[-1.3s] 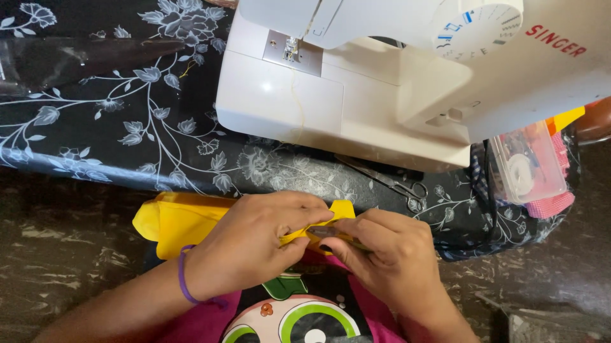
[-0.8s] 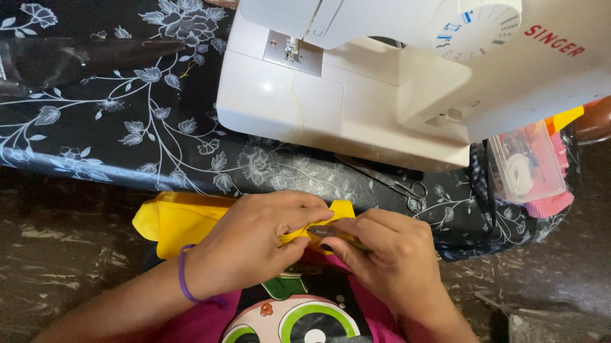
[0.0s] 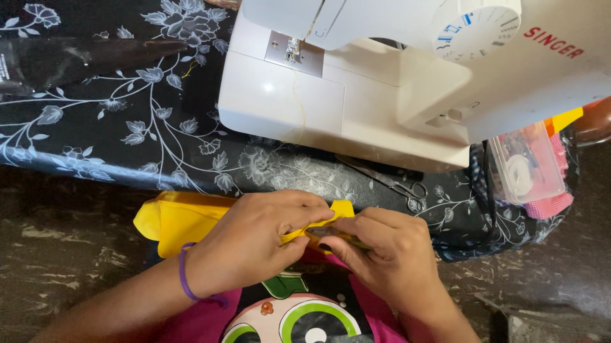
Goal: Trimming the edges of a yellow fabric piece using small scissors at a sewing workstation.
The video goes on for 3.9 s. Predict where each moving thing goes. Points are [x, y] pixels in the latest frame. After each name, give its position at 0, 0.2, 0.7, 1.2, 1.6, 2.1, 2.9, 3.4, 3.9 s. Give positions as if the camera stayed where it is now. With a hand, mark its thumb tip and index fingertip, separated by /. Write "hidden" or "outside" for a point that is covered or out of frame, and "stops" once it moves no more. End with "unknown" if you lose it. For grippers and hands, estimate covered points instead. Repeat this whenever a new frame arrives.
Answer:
small thread snips: [336, 234] [336, 234] [373, 223] [393, 216] [375, 224] [372, 228] [372, 232] [345, 238] [341, 239]
left hand: [306, 234]/[337, 213] [306, 234]/[337, 212] [310, 247]/[319, 230] [315, 228]/[313, 224] [315, 223]/[318, 223] [312, 224]/[309, 228] [309, 225]/[307, 231] [309, 227]/[330, 225] [311, 240]/[328, 230]
right hand: [323, 239]/[330, 229] [324, 240]/[329, 230] [328, 225]/[368, 229] [338, 217]/[372, 229] [321, 234]/[361, 237] [318, 240]/[363, 240] [362, 248]/[353, 228] [354, 249]/[336, 233] [352, 246]/[332, 231]

